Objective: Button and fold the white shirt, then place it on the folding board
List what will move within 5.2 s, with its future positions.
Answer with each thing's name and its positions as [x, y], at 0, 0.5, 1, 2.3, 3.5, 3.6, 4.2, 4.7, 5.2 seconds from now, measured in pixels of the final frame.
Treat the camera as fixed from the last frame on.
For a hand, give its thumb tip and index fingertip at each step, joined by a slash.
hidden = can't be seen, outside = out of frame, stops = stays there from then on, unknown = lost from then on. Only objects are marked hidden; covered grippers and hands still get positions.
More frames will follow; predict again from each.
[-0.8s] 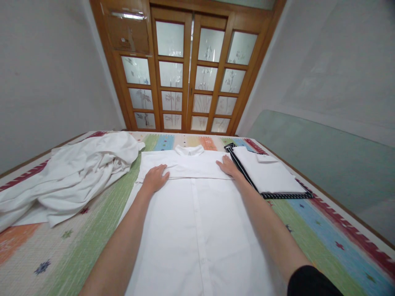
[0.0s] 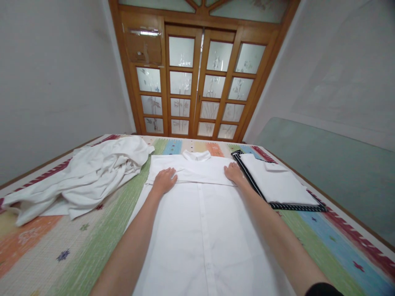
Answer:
white button-up shirt: [202, 214] [201, 214] [201, 213] [200, 213] [194, 217] [195, 217] stops
left hand: [175, 176]/[177, 172] [175, 175]/[176, 172] [175, 176]/[177, 172] [172, 175]/[173, 172] [144, 176]/[142, 174] [145, 175]/[142, 174] [147, 174]/[144, 171] [175, 181]/[176, 180] [173, 181]/[174, 175]
right hand: [225, 166]/[231, 164] [224, 172]/[230, 167] [225, 172]/[231, 168] [225, 171]/[231, 168] [221, 174]/[224, 169] [225, 175]/[228, 170] [239, 187]/[235, 182] [234, 181]/[231, 181] [240, 180]/[237, 180]

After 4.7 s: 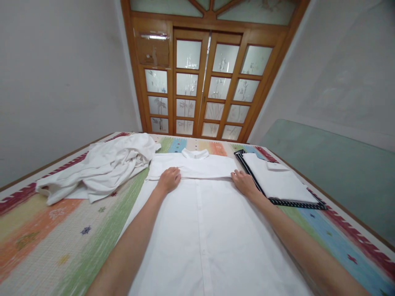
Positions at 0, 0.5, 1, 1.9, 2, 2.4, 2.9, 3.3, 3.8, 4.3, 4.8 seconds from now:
right hand: [236, 177]/[233, 178] [241, 177]/[239, 177] [244, 177]/[241, 176] [236, 159]/[231, 159] [234, 159]/[229, 157] [230, 158]/[228, 160] [228, 158]/[229, 159] [228, 158]/[229, 159] [215, 168]/[217, 164] [229, 168]/[231, 164] [230, 163]/[234, 163]

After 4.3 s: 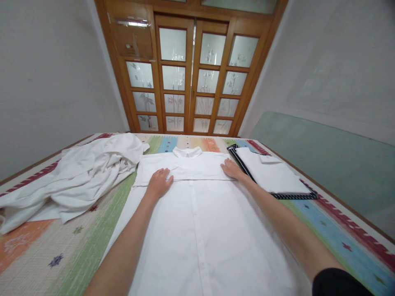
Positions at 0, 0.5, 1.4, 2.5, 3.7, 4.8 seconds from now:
right hand: [223, 165]/[224, 161] [224, 160]/[228, 160] [215, 161]/[215, 157] [224, 175]/[227, 168] [239, 183]/[236, 178] [245, 182]/[243, 184]

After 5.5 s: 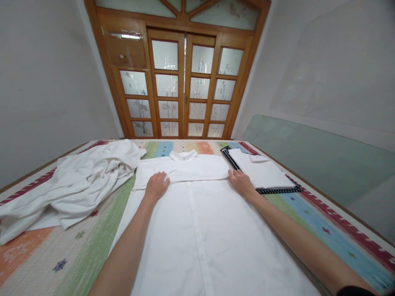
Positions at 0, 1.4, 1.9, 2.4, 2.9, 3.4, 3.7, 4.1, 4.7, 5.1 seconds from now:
left hand: [167, 179]/[165, 175] [167, 179]/[166, 174] [167, 179]/[167, 174] [169, 178]/[169, 174] [168, 178]/[169, 174] [169, 178]/[168, 173] [169, 178]/[168, 174] [172, 175]/[169, 170] [160, 165]/[152, 161] [155, 165]/[149, 161]
right hand: [233, 176]/[231, 175] [213, 168]/[217, 163] [216, 169]/[221, 165] [220, 170]/[223, 166] [212, 165]/[213, 161] [210, 161]/[217, 158] [213, 161]/[218, 158] stops

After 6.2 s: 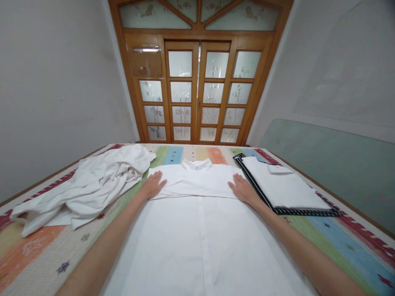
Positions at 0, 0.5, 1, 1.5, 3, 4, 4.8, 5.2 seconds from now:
white button-up shirt: [201, 224] [201, 219] [201, 224] [202, 232] [204, 235] [205, 235] [204, 243] [204, 244]
left hand: [165, 181]/[162, 174] [166, 175]/[164, 170] [156, 182]/[158, 177] [147, 204]/[142, 193] [140, 215]/[145, 206] [142, 213]/[138, 214] [142, 212]/[130, 220] [141, 215]/[126, 223]
right hand: [229, 184]/[234, 176] [228, 179]/[233, 172] [233, 188]/[233, 180] [252, 223]/[244, 205] [267, 220]/[261, 208] [266, 211]/[268, 215] [262, 214]/[268, 221] [261, 216]/[269, 220]

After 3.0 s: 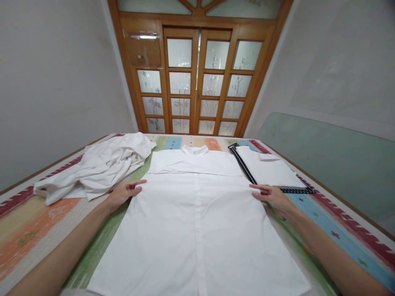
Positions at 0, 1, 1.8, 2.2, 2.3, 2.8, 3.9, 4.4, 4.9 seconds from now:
white button-up shirt: [198, 206] [199, 206] [198, 212] [198, 212] [198, 213] [198, 213] [198, 217] [199, 215] [198, 207]
left hand: [145, 189]/[148, 184] [147, 187]/[142, 190] [146, 188]/[136, 195] [145, 191]/[133, 197] [143, 191]/[133, 197] [140, 191]/[134, 198] [139, 204]/[134, 195] [136, 198]/[137, 196] [142, 189]/[139, 187]
right hand: [251, 195]/[248, 187] [251, 187]/[253, 191] [247, 191]/[252, 196] [246, 192]/[253, 196] [248, 193]/[254, 194] [254, 194]/[257, 199] [259, 208]/[259, 201] [264, 201]/[259, 194] [252, 192]/[253, 188]

